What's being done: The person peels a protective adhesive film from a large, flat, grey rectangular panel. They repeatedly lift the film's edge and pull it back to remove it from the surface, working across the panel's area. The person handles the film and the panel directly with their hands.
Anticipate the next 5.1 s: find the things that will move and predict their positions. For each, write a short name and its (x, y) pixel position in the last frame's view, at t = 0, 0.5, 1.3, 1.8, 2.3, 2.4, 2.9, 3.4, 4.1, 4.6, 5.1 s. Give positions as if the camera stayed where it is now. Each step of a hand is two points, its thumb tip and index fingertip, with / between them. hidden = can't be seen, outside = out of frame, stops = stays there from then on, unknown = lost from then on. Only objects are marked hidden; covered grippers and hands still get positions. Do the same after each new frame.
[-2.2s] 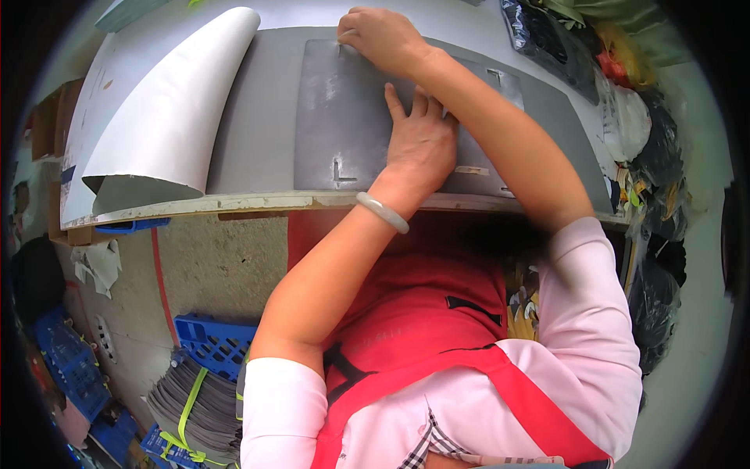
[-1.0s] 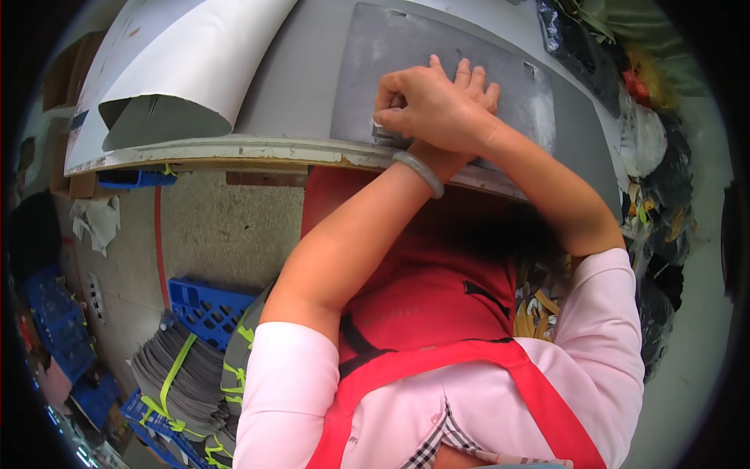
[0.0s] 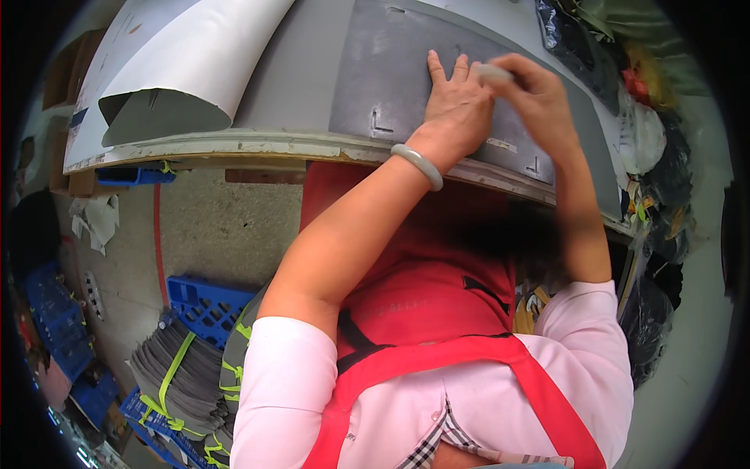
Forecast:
grey template panel with corner slots: (420, 80) (485, 84) (594, 76) (562, 70) (537, 75) (534, 74) (536, 76) (575, 82) (514, 73) (463, 94) (463, 90)
small white chalk piece: (492, 74) (560, 91) (636, 120) (608, 124) (592, 121) (592, 122) (590, 121) (631, 158) (604, 139) (557, 105) (549, 95)
grey sheet with white backing: (305, 70) (305, 70) (305, 70) (305, 70) (305, 70) (305, 70) (305, 70) (434, 91) (206, 31) (262, 22) (262, 22)
left hand: (486, 101)/(484, 79) (481, 95)/(484, 77) (467, 152)/(468, 133) (464, 146)/(469, 135) (442, 150)/(444, 137) (441, 148)/(445, 136) (437, 140)/(464, 130) (576, 145)/(575, 138) (84, 110)/(84, 112) (92, 90)/(81, 86) (376, 140)/(385, 126)
right hand: (488, 78)/(483, 70) (561, 93)/(548, 91) (641, 122)/(629, 97) (612, 128)/(600, 112) (598, 126)/(583, 111) (597, 127)/(581, 113) (595, 127)/(583, 114) (638, 165)/(627, 141) (607, 140)/(593, 123) (559, 109)/(547, 107) (549, 98)/(540, 100)

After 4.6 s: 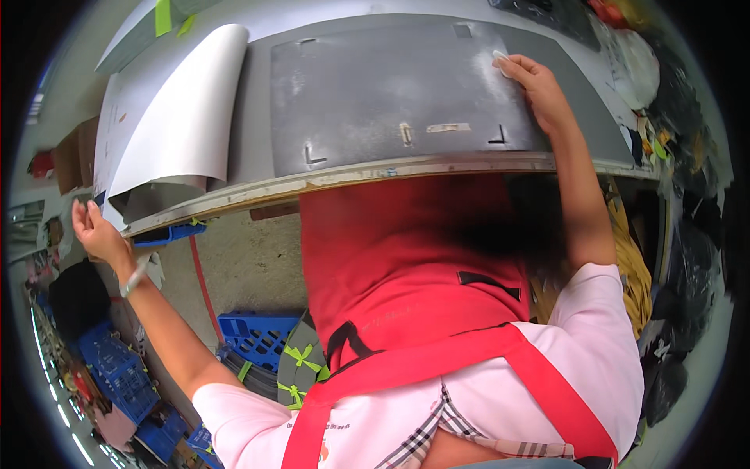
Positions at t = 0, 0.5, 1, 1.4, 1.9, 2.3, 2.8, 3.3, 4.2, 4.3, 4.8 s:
grey template panel with corner slots: (393, 91) (387, 88) (388, 86) (387, 88) (412, 90) (388, 56) stops
small white chalk piece: (499, 57) (489, 51) (487, 51) (484, 54) (491, 58) (492, 110) (488, 136) (505, 129) (460, 27) (466, 26) (458, 22)
left hand: (89, 202)/(79, 201) (318, 172)/(320, 158) (322, 169)/(322, 157) (317, 170)/(317, 158) (417, 95)/(414, 90) (418, 91)/(418, 81) (416, 90)/(420, 74) (416, 89)/(419, 73) (419, 95)/(423, 76) unknown
right hand: (501, 61)/(492, 64) (488, 53)/(483, 60) (488, 55)/(485, 59) (482, 57)/(481, 62) (487, 61)/(488, 63) (497, 113)/(494, 111) (495, 135)/(495, 131) (496, 126)/(494, 125) (458, 26)/(459, 24) (461, 25)/(462, 25) (452, 21)/(453, 21)

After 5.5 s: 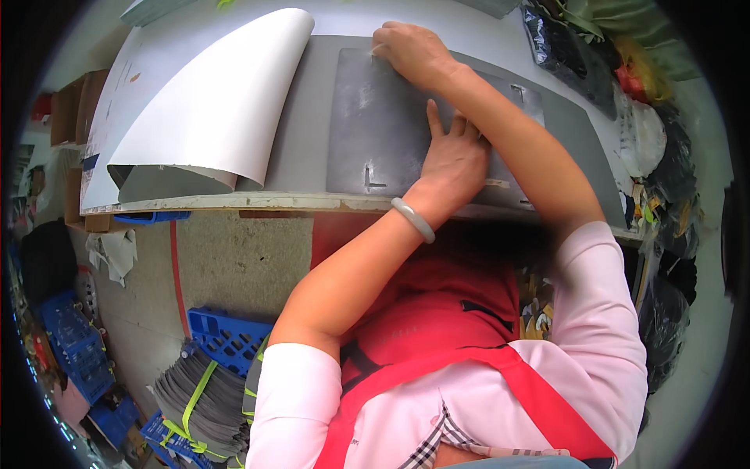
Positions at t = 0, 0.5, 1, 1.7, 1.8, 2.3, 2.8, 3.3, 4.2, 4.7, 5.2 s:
small white chalk piece: (376, 50) (393, 46) (588, 142) (644, 197) (637, 184) (545, 87) (384, 46) (379, 54) (388, 91) (374, 175) (375, 164)
left hand: (477, 148)/(488, 121) (481, 146)/(486, 126) (462, 140)/(468, 120) (444, 138)/(454, 118) (440, 140)/(452, 118) (471, 142)/(476, 123) (481, 143)/(483, 126) (484, 143)/(487, 123) (487, 145)/(487, 125) (492, 154)/(488, 119) (492, 148)/(488, 118)
right hand: (380, 50)/(380, 49) (387, 46)/(390, 49) (590, 143)/(585, 142) (642, 189)/(642, 192) (641, 180)/(639, 180) (546, 88)/(536, 84) (382, 44)/(382, 43) (380, 46)/(384, 43) (391, 80)/(395, 83) (373, 168)/(380, 162) (381, 169)/(380, 148)

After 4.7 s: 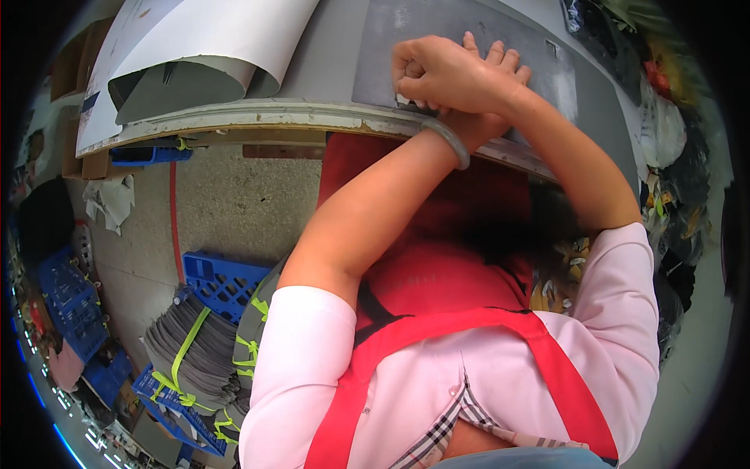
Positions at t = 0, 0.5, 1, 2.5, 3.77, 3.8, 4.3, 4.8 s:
grey template panel with corner slots: (451, 26) (451, 26) (451, 26) (491, 49) (494, 53) stops
small white chalk piece: (402, 98) (405, 87) (469, 53) hidden hidden hidden hidden hidden
left hand: (524, 100)/(523, 67) (524, 95)/(522, 66) (521, 77)/(525, 52) (460, 118)/(467, 104) (454, 117)/(460, 108) stops
right hand: (403, 90)/(410, 87) (411, 91)/(412, 72) (469, 57)/(465, 50) (593, 78)/(576, 62) stops

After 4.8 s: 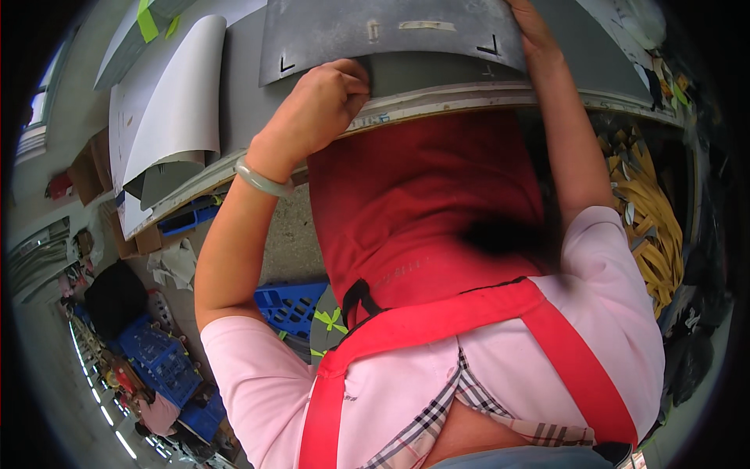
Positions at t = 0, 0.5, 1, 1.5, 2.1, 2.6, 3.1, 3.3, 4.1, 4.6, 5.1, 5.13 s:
grey template panel with corner slots: (384, 21) (384, 23) (384, 25) (385, 24) (386, 26) (384, 27) (382, 27) (382, 25) outside (415, 8) outside outside
grey sheet with white backing: (404, 73) (404, 73) (404, 73) (404, 73) (404, 73) (404, 73) (404, 73) (404, 73) (404, 73) (276, 120) (228, 51) (214, 53)
left hand: (362, 96)/(366, 91) (356, 97)/(360, 88) (354, 99)/(355, 92) (393, 89)/(390, 79) (405, 91)/(404, 88) (407, 90)/(405, 83) (406, 91)/(402, 82) (406, 89)/(403, 79) (462, 78)/(484, 58) (499, 34)/(497, 31) (84, 103)/(85, 101) (78, 120)/(80, 117)
right hand: outside outside outside outside outside outside outside outside outside (567, 7)/outside (576, 18)/(547, 9) (583, 22)/(554, 12)

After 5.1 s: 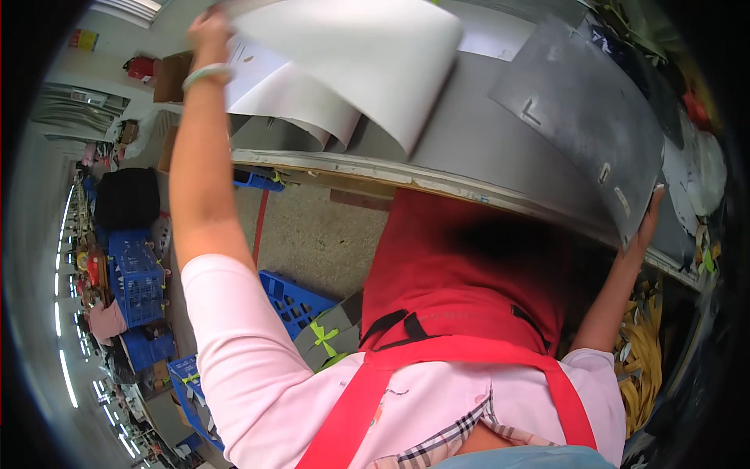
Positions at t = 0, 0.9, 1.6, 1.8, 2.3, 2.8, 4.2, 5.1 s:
grey template panel with corner slots: (595, 120) (569, 128) (513, 136) (514, 139) (511, 138) (513, 138) (521, 104) (521, 104)
small white chalk piece: hidden hidden hidden hidden hidden hidden (583, 197) (584, 120)
grey sheet with white backing: (369, 53) (339, 80) stops
left hand: (218, 19)/(220, 18) (235, 81)/(228, 73) (439, 168)/(441, 153) (437, 167)/(441, 155) (435, 167)/(439, 158) (437, 168)/(441, 158) (535, 137)/(535, 126) (529, 138)/(535, 127)
right hand: (658, 186)/(641, 168) (657, 160)/(645, 148) (594, 129)/(592, 132) (594, 130)/(593, 135) (588, 126)/(589, 131) (589, 129)/(589, 129) (584, 196)/(586, 190) (585, 109)/(584, 113)

